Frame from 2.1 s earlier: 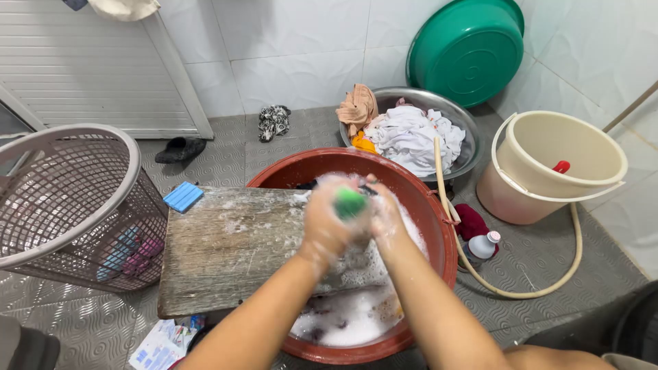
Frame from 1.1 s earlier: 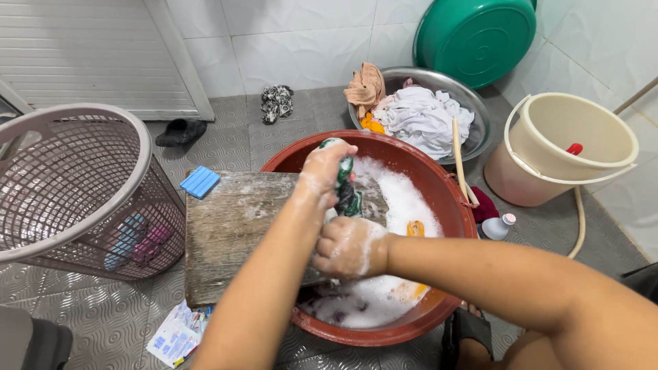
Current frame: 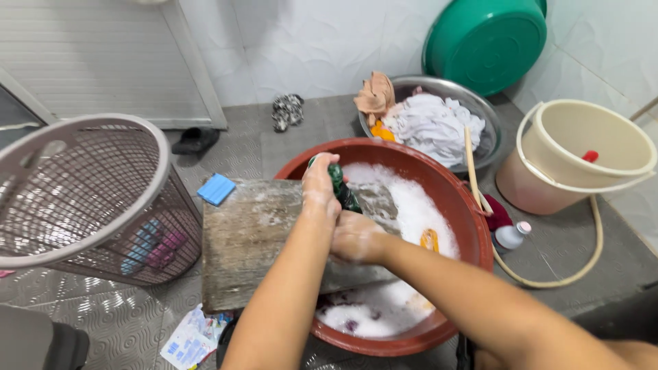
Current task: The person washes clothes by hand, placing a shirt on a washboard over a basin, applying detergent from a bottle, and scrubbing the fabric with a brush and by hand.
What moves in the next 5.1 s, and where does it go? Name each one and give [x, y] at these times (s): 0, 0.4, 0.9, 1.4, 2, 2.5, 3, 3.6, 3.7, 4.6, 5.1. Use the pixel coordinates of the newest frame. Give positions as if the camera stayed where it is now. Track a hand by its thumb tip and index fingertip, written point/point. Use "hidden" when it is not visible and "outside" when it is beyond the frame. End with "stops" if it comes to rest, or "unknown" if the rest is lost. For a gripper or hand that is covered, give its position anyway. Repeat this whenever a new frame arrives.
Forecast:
green and black garment: [342, 191] [362, 206] [204, 121] [180, 180] [157, 236] stops
yellow Snoopy shirt: [424, 303] [424, 303] [424, 303] [424, 303] [424, 303] [424, 303] [424, 303] [435, 285] [436, 282] [355, 248] [360, 236]
left hand: [332, 155]/[333, 158] [316, 171]/[329, 183] [108, 77]/[150, 96] [169, 137]/[155, 151] [402, 181]/[408, 181] [365, 187]/[366, 186] [347, 230]/[337, 202] [338, 285]/[320, 229] [337, 285]/[320, 229] [336, 275]/[324, 231] [333, 222]/[328, 213]
right hand: [331, 249]/[333, 246] [395, 193]/[383, 204] [371, 202]/[360, 209] [371, 196]/[359, 206] [429, 156]/[378, 159] [366, 193]/[345, 195] [370, 216]/[372, 206] [406, 315]/[415, 314] [400, 320]/[410, 318] [382, 235]/[389, 235] [383, 232]/[380, 233]

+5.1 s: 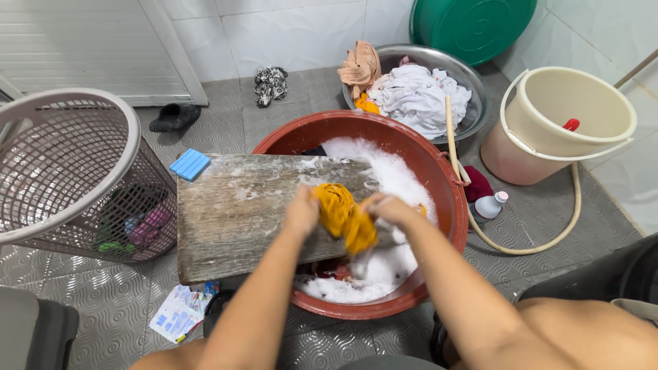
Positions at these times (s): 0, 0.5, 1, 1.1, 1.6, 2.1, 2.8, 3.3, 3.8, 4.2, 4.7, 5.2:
yellow Snoopy shirt: [342, 214] [327, 158] [323, 177] [322, 173] [332, 190] [326, 196] [336, 202] [318, 179] [332, 185] [343, 181] [379, 179] [348, 191]
left hand: [315, 201]/[310, 192] [197, 109]/[193, 107] [206, 103]/[210, 95] [210, 103]/[213, 95] [275, 116]/[284, 109] [327, 153]/[321, 143] [328, 162]/[324, 145] [301, 150]/[314, 150] [311, 146]/[341, 150] [312, 145]/[334, 149] [332, 214]/[328, 214] [323, 158]/[356, 162]
right hand: [366, 210]/[363, 212] [455, 129]/[449, 129] [475, 126]/[471, 126] [475, 124]/[471, 124] [426, 139]/[424, 133] [340, 178]/[332, 183] [338, 177]/[343, 183] [319, 212]/[330, 212] [359, 148]/[354, 164] [377, 131]/[361, 137] [436, 114]/[439, 106] [377, 147]/[374, 160]

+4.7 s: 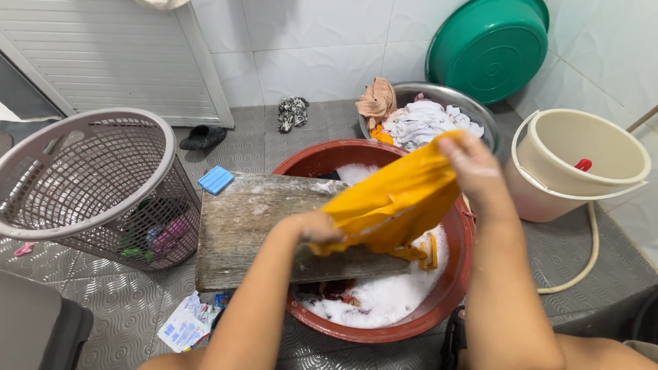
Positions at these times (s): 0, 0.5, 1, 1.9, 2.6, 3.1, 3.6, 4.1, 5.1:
yellow Snoopy shirt: [389, 203] [358, 213] [341, 194] [353, 208] [352, 236] [383, 225] [388, 215] [370, 225] [322, 244]
left hand: [342, 235]/[338, 235] [337, 180]/[367, 186] [315, 165]/[352, 170] [308, 178]/[319, 189] [359, 151]/[344, 175] [319, 178]/[324, 172] [331, 171]/[334, 167] [307, 207]/[318, 193] [248, 249]/[248, 236]
right hand: [444, 146]/[447, 139] [388, 174]/[384, 185] [352, 212]/[341, 225] [409, 156]/[401, 162] [365, 216]/[365, 219] [483, 145]/[472, 174] [517, 123]/[495, 149] [414, 112]/[417, 118] [344, 242]/[351, 212]

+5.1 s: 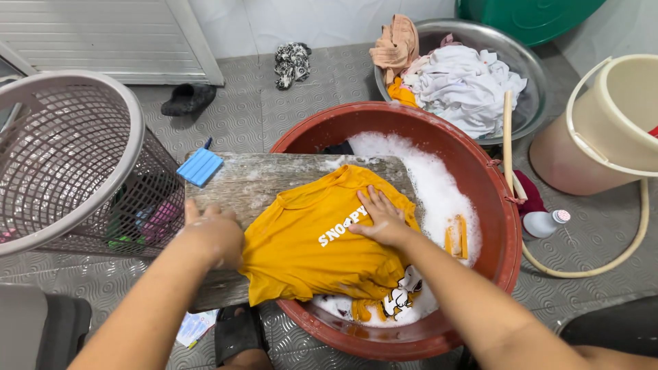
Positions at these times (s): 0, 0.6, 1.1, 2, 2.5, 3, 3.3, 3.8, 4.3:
white detergent bottle with red label: [542, 223] [542, 223] [544, 228] [516, 127] [420, 169] [411, 169] [399, 167] [379, 166] [367, 167]
left hand: [239, 263]/[240, 241] [288, 215]/[295, 196] [290, 208]/[291, 202] [287, 189]/[290, 189] [287, 192]/[290, 190] [286, 191]/[287, 188] [286, 191]/[287, 187] [284, 189]/[287, 186] [283, 187]/[286, 183]
right hand: [354, 232]/[362, 195] [585, 180]/[589, 183] [558, 228]/[539, 222] [535, 128]/[522, 117] [422, 167]/[426, 160] [409, 171]/[428, 161] [399, 169]/[412, 156] [375, 171]/[398, 152] [367, 174]/[381, 151]

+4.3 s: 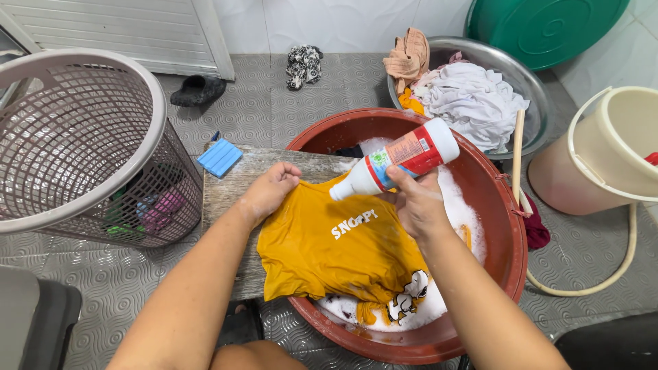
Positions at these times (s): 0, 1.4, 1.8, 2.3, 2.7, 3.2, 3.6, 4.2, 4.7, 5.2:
yellow Snoopy shirt: [342, 245] [344, 245] [344, 246] [347, 242] [343, 241] [344, 239] [342, 237] [346, 242] [349, 242] [354, 228]
white detergent bottle with red label: [397, 161] [400, 167] [418, 163] [510, 165] [573, 199] [532, 242] [540, 239] stops
left hand: [297, 179]/[300, 176] [297, 177]/[302, 174] [298, 180]/[302, 178] [311, 205]/[308, 191] [303, 210]/[298, 210] [305, 202]/[301, 200] [305, 198]/[302, 195] [287, 212]/[280, 205] [281, 209]/[275, 203] [279, 212]/[274, 197]
right hand: [391, 170]/[403, 149] [384, 182]/[397, 152] [409, 168]/[425, 151] [534, 159]/[506, 151] [590, 205]/[575, 192] [538, 239]/[520, 235] [574, 242]/[569, 241] [398, 184]/[395, 183] [377, 163]/[378, 163] [209, 179]/[206, 150]

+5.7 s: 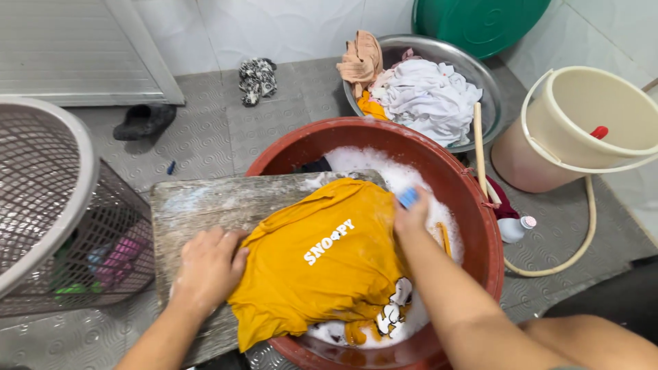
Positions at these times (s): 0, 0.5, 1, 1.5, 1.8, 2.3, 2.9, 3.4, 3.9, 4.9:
blue ridged soap bar: [408, 198] [419, 213] [412, 204] [342, 220] [334, 216] [321, 210] [318, 208] [292, 248] [260, 295] [368, 220]
left hand: [247, 252]/[244, 236] [251, 248]/[241, 222] [252, 309]/[237, 244] [252, 316]/[232, 253] [250, 318]/[229, 255] [249, 317]/[225, 252] [248, 321]/[222, 255] [250, 319]/[225, 254] [244, 322]/[223, 256] [243, 316]/[223, 252]
right hand: [415, 187]/[411, 185] [429, 204]/[424, 202] [413, 186]/[398, 185] [307, 216]/[308, 202] [282, 232]/[280, 213] [266, 261]/[252, 247] [326, 236]/[333, 235] [287, 239]/[288, 224] [264, 269]/[257, 257] [353, 227]/[354, 224]

